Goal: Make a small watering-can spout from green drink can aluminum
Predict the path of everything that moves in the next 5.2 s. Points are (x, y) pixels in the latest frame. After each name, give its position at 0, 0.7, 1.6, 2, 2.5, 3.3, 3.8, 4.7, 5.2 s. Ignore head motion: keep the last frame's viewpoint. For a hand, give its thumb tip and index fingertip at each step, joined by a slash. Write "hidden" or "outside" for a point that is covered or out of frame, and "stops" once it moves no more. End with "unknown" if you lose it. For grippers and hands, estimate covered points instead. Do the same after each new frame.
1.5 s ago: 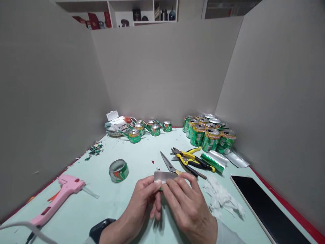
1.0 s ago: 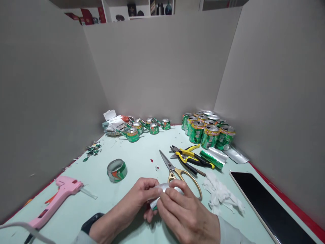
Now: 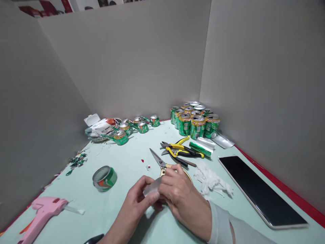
green and silver aluminum can piece: (154, 188) (150, 215) (158, 224) (158, 221) (158, 216) (160, 203) (166, 221) (165, 224) (168, 220)
left hand: (162, 189)/(158, 190) (156, 214)/(154, 222) (152, 222)/(157, 237) (163, 227)/(159, 225) (158, 225)/(159, 217) (150, 212)/(157, 219) (151, 230)/(158, 239) (162, 215)/(161, 227) (159, 213)/(163, 229)
right hand: (160, 191)/(163, 202) (154, 216)/(157, 228) (163, 221)/(157, 221) (156, 220)/(162, 212) (159, 219)/(161, 210) (165, 212)/(164, 217) (169, 229)/(169, 239) (171, 220)/(173, 228) (171, 215)/(175, 222)

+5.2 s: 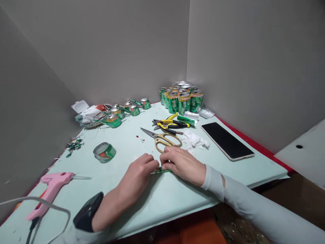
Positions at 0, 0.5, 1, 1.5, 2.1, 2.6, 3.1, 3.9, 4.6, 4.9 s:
green and silver aluminum can piece: (160, 169) (161, 168) (148, 135) (150, 138) (153, 137) (152, 140) (154, 138) (155, 137) (155, 139) (159, 140)
left hand: (153, 165)/(157, 175) (152, 175)/(158, 178) (150, 141)/(150, 150) (149, 144)/(158, 151) (153, 142)/(163, 142) (149, 142)/(160, 156) (153, 145)/(156, 157) (154, 144)/(159, 159) (158, 147)/(157, 156) (157, 146)/(160, 157)
right hand: (162, 166)/(165, 169) (166, 166)/(165, 171) (149, 132)/(146, 128) (144, 140)/(148, 141) (146, 138)/(155, 140) (146, 139)/(144, 136) (144, 141)/(148, 142) (146, 139)/(149, 142) (149, 134)/(151, 140) (147, 137)/(155, 142)

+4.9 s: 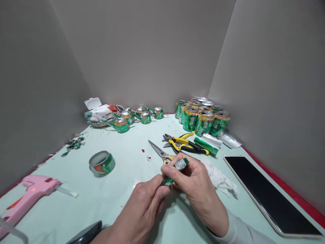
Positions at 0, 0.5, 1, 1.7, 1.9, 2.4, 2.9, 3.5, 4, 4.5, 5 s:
green and silver aluminum can piece: (174, 171) (171, 170) (173, 176) (163, 168) (162, 171) (155, 180) (157, 181) (154, 184) (155, 180) (157, 175) (155, 175)
left hand: (171, 182)/(171, 196) (164, 175)/(163, 204) (163, 176)/(163, 202) (158, 171)/(157, 184) (155, 171)/(157, 188) (156, 169)/(151, 194) (155, 169)/(154, 186) (155, 171)/(159, 186) (154, 169)/(158, 186) (160, 172)/(160, 170) (154, 169)/(153, 170)
right hand: (161, 165)/(169, 174) (163, 170)/(156, 163) (168, 173)/(160, 166) (173, 175)/(161, 176) (171, 183)/(158, 180) (164, 192)/(155, 191) (166, 201)/(156, 198) (165, 190)/(153, 182) (167, 185)/(155, 190) (168, 178)/(167, 191) (174, 177)/(167, 175)

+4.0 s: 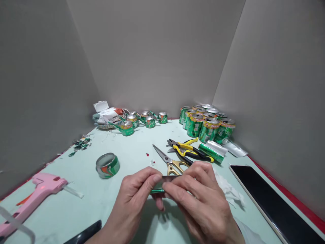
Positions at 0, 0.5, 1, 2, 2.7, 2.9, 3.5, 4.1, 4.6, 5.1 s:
green and silver aluminum can piece: (162, 184) (164, 179) (163, 179) (174, 179) (180, 173) (181, 176) (180, 178) (178, 178) (183, 176) (181, 173)
left hand: (162, 173)/(165, 190) (167, 176)/(167, 175) (161, 172)/(160, 174) (166, 174)/(160, 188) (167, 186)/(166, 198) (169, 183)/(164, 202) (174, 187)/(184, 212) (182, 193)/(178, 215) (181, 195)/(187, 222) (175, 193)/(176, 210)
right hand: (175, 189)/(163, 194) (176, 183)/(174, 195) (182, 182)/(175, 179) (171, 180)/(169, 178) (176, 168)/(180, 160) (174, 172)/(178, 166) (173, 182)/(174, 182) (170, 178)/(180, 187) (169, 183)/(176, 191) (170, 172)/(174, 183)

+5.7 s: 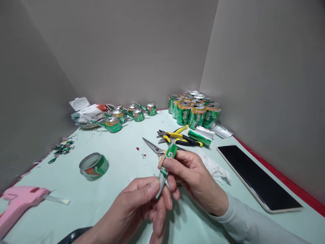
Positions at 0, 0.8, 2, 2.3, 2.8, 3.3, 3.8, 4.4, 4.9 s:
green and silver aluminum can piece: (166, 168) (162, 166) (161, 166) (161, 170) (157, 167) (153, 169) (153, 172) (155, 174) (159, 172)
left hand: (162, 178)/(176, 203) (166, 182)/(175, 198) (153, 175)/(154, 193) (154, 169)/(151, 193) (152, 164)/(151, 187) (153, 164)/(154, 185) (156, 167)/(158, 185) (162, 171)/(160, 185) (163, 173)/(165, 189)
right hand: (160, 159)/(162, 171) (159, 162)/(163, 171) (152, 173)/(156, 177) (158, 173)/(160, 177) (157, 169)/(163, 145) (159, 173)/(153, 176) (161, 174)/(155, 180) (161, 174)/(159, 182) (163, 173)/(165, 185)

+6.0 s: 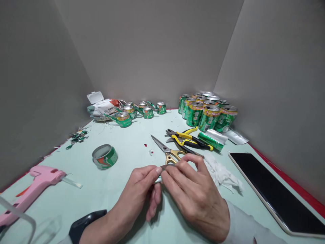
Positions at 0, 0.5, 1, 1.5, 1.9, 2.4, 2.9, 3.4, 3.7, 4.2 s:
green and silver aluminum can piece: (162, 169) (165, 171) (170, 173) (173, 167) (177, 172) (179, 180) (177, 170) (177, 178) (175, 166) (173, 171)
left hand: (165, 165)/(162, 188) (167, 171)/(173, 189) (168, 171)/(170, 188) (161, 170)/(168, 185) (172, 182)/(171, 208) (170, 185)/(171, 216) (178, 184)/(182, 194) (176, 183)/(187, 206) (177, 179)/(178, 192) (173, 179)/(178, 200)
right hand: (171, 177)/(161, 177) (169, 175)/(169, 185) (171, 171)/(165, 167) (167, 164)/(175, 148) (173, 173)/(177, 147) (171, 191)/(173, 180) (167, 168)/(179, 179) (168, 178)/(173, 183) (164, 165)/(171, 171) (164, 171)/(171, 176)

